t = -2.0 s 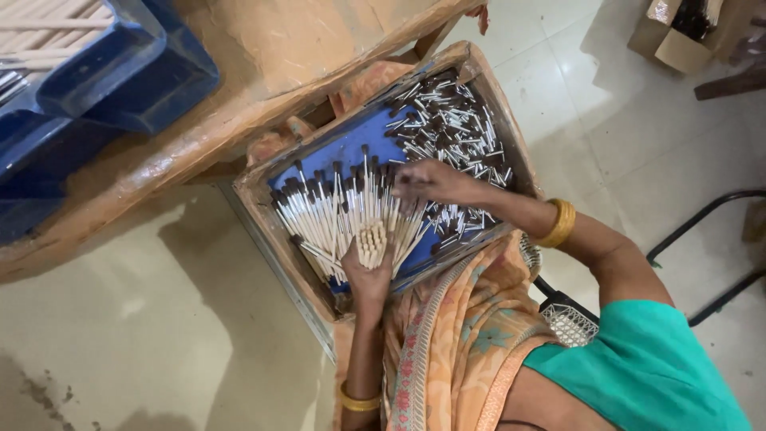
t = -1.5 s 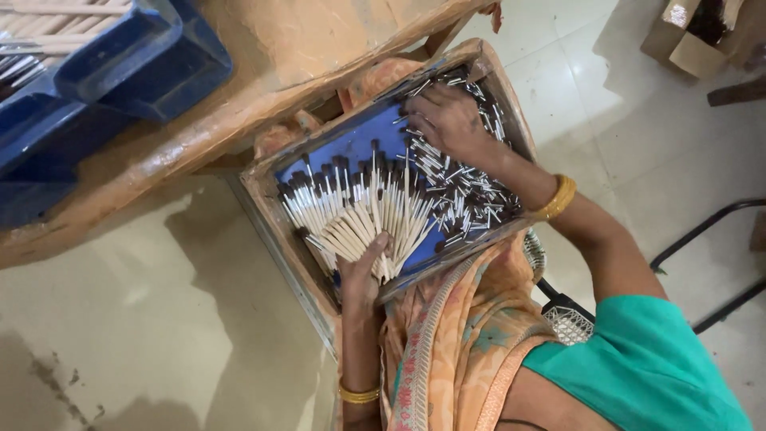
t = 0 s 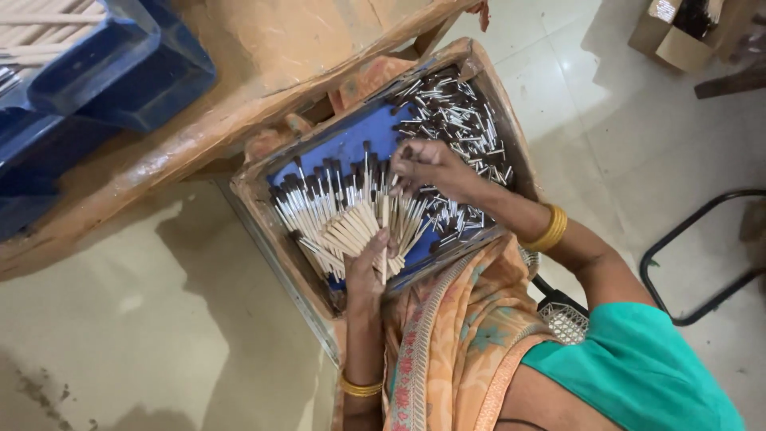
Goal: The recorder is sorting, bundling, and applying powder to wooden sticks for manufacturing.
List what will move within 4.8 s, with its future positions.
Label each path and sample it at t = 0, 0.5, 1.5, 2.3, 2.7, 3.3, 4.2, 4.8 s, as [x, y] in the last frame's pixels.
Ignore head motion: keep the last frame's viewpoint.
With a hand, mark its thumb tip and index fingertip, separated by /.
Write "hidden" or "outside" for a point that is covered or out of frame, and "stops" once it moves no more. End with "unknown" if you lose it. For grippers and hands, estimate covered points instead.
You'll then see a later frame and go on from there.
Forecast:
bundle of wooden sticks: [358, 235] [366, 230] [363, 240] [373, 223] [388, 209] [354, 233] [372, 248] [359, 235]
brush head with metal ferrule: [396, 176] [409, 180] [401, 199] hidden hidden hidden hidden hidden
brush head with metal ferrule: hidden hidden hidden hidden [428, 130] [395, 161] hidden hidden
left hand: [385, 234]/[387, 228] [398, 234]/[394, 220] [385, 236]/[357, 232] [404, 225]/[384, 207] [408, 215]/[396, 199] [380, 231]/[379, 222] [387, 250]/[378, 239] [386, 233]/[382, 221]
right hand: [399, 165]/[395, 168] [409, 179]/[407, 182] [406, 199]/[402, 200] [413, 112]/[424, 109] [418, 136]/[428, 132] [396, 151]/[395, 151] [411, 157]/[411, 153] [401, 161]/[396, 164]

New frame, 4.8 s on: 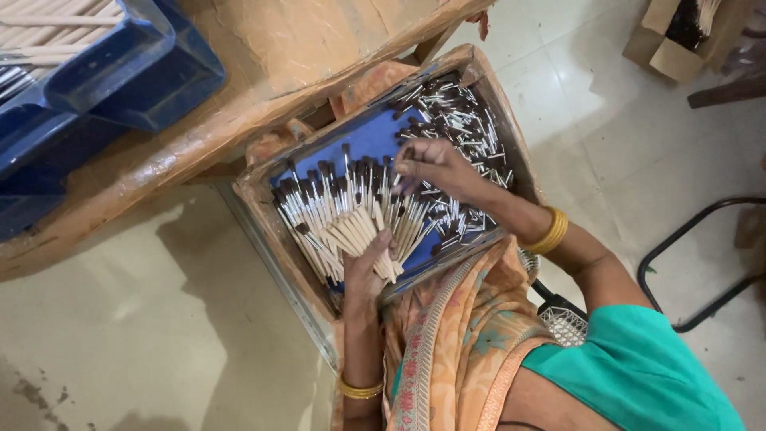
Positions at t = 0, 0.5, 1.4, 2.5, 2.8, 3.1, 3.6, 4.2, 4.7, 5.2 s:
bundle of wooden sticks: [359, 236] [364, 231] [351, 240] [355, 252] [355, 239] [360, 241] [369, 246] [376, 242] [350, 249] [360, 237]
brush head with metal ferrule: hidden hidden hidden hidden [409, 150] [402, 185] [413, 187] hidden hidden hidden
wooden brush handle: hidden hidden hidden hidden [385, 233] [391, 234] [401, 221] hidden hidden hidden
left hand: [386, 234]/[381, 222] [397, 231]/[388, 221] [376, 237]/[380, 233] [376, 250]/[369, 243] [385, 235]/[384, 226] [393, 235]/[389, 225] [401, 238]/[392, 229] [381, 240]/[373, 228] [375, 244]/[356, 231] [390, 234]/[385, 225]
right hand: [401, 163]/[396, 166] [404, 187]/[403, 189] [404, 135]/[405, 135] [440, 125]/[426, 117] [407, 157]/[405, 153] [410, 176]/[403, 176] [414, 179]/[410, 180] [398, 195]/[393, 201] [396, 132]/[396, 124] [403, 170]/[398, 174]

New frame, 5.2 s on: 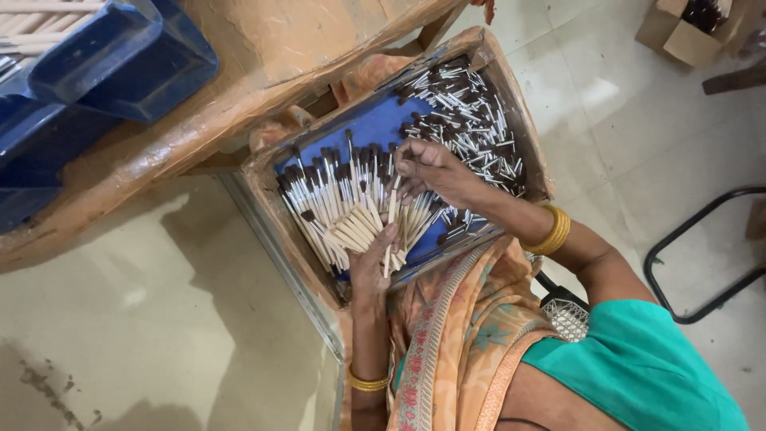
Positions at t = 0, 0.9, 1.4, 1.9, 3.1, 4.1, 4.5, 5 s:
bundle of wooden sticks: [360, 232] [349, 253] [355, 225] [366, 226] [343, 234] [339, 244] [354, 221] [372, 233]
brush head with metal ferrule: hidden hidden [400, 147] [409, 177] hidden hidden hidden hidden
wooden brush handle: hidden hidden [383, 230] [399, 219] hidden hidden hidden hidden
left hand: [390, 229]/[386, 220] [368, 251]/[358, 241] [383, 225]/[390, 214] [402, 224]/[400, 215] [372, 227]/[369, 219] [364, 237]/[342, 222] [381, 220]/[386, 208] [384, 233]/[376, 222]
right hand: [402, 164]/[398, 168] [426, 99]/[409, 88] [400, 139]/[402, 140] [410, 173]/[407, 178] [392, 170]/[387, 172] [393, 112]/[378, 100] [397, 158]/[394, 160] [406, 153]/[401, 151]

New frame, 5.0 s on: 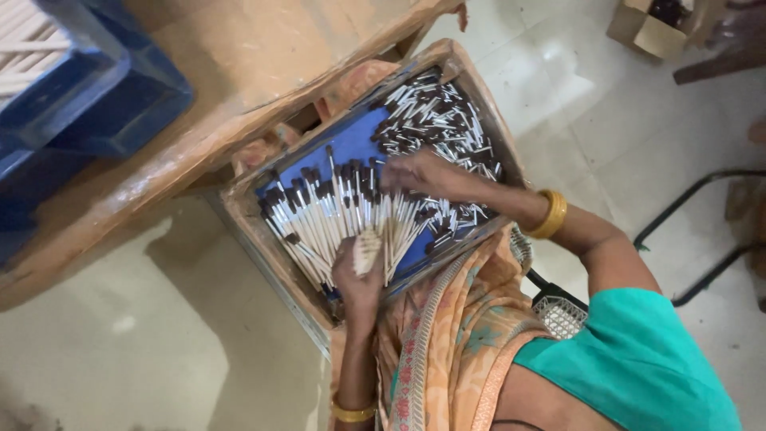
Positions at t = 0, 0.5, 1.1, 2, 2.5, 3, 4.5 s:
bundle of wooden sticks: [365, 251] [335, 262] [346, 234] [352, 255] [346, 238] [355, 230] [356, 244]
left hand: [377, 251]/[369, 240] [357, 254]/[346, 246] [372, 232]/[376, 217] [369, 251]/[365, 246] [371, 235]/[369, 221] [382, 224]/[384, 218] [384, 237]/[383, 227]
right hand: [394, 171]/[389, 169] [412, 107]/[394, 98] [390, 144]/[389, 139] [377, 151]/[372, 138] [385, 140]/[386, 134] [388, 167]/[384, 168] [389, 185]/[388, 188]

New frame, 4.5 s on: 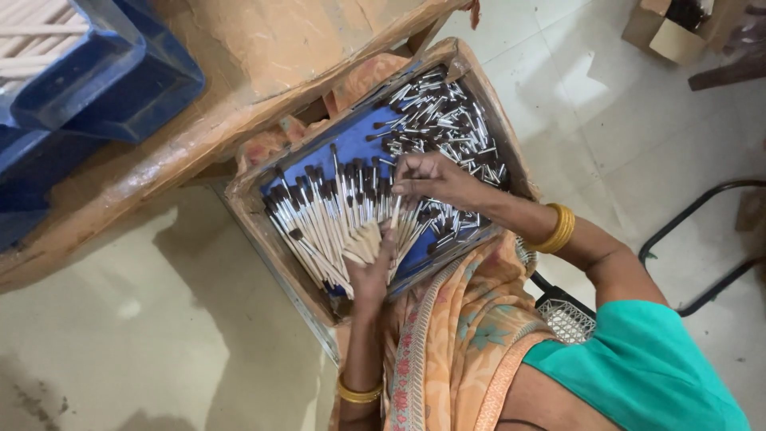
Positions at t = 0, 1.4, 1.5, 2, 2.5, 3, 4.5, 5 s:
bundle of wooden sticks: [364, 243] [364, 243] [392, 250] [342, 255] [364, 244] [357, 246] hidden [361, 259]
left hand: [393, 237]/[392, 227] [388, 233]/[380, 226] [393, 238]/[384, 224] [362, 249]/[322, 240] [368, 261]/[341, 233] [366, 254]/[344, 227] unknown
right hand: [400, 186]/[398, 189] [394, 191]/[394, 192] [391, 193]/[393, 196] [414, 121]/[388, 108] [396, 122]/[384, 106] [379, 133]/[388, 143] [429, 205]/[418, 207] [404, 157]/[402, 163]

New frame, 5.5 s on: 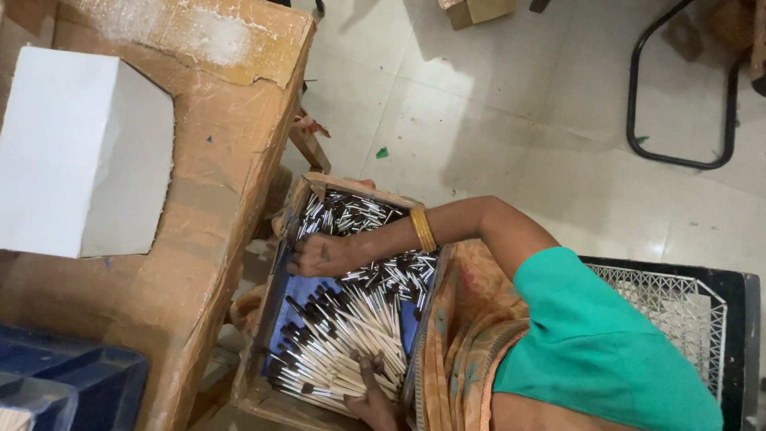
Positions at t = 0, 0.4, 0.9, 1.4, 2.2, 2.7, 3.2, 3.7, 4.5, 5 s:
bundle of wooden sticks: [357, 377] [345, 375] [324, 348] [343, 366] [327, 372] [325, 388] [335, 363] [331, 370] [333, 363] [326, 357]
brush head with metal ferrule: hidden hidden hidden hidden [329, 289] [335, 298] [322, 290] outside outside hidden
left hand: [358, 416]/[356, 407] [361, 346]/[364, 338] [333, 333]/[337, 315] [350, 360]/[339, 353] [346, 350]/[345, 339] [338, 363]/[334, 347] [348, 344]/[343, 336] [336, 352]/[331, 348] [348, 349]/[341, 342] [340, 334]/[331, 323]
right hand: [308, 263]/[303, 260] [316, 258]/[301, 255] [306, 282]/[305, 285] [300, 270]/[292, 268] [319, 313]/[320, 311] [319, 310]/[317, 312] [305, 314]/[307, 312] [9, 332]/outside [303, 238]/[286, 234] [308, 261]/[301, 261]

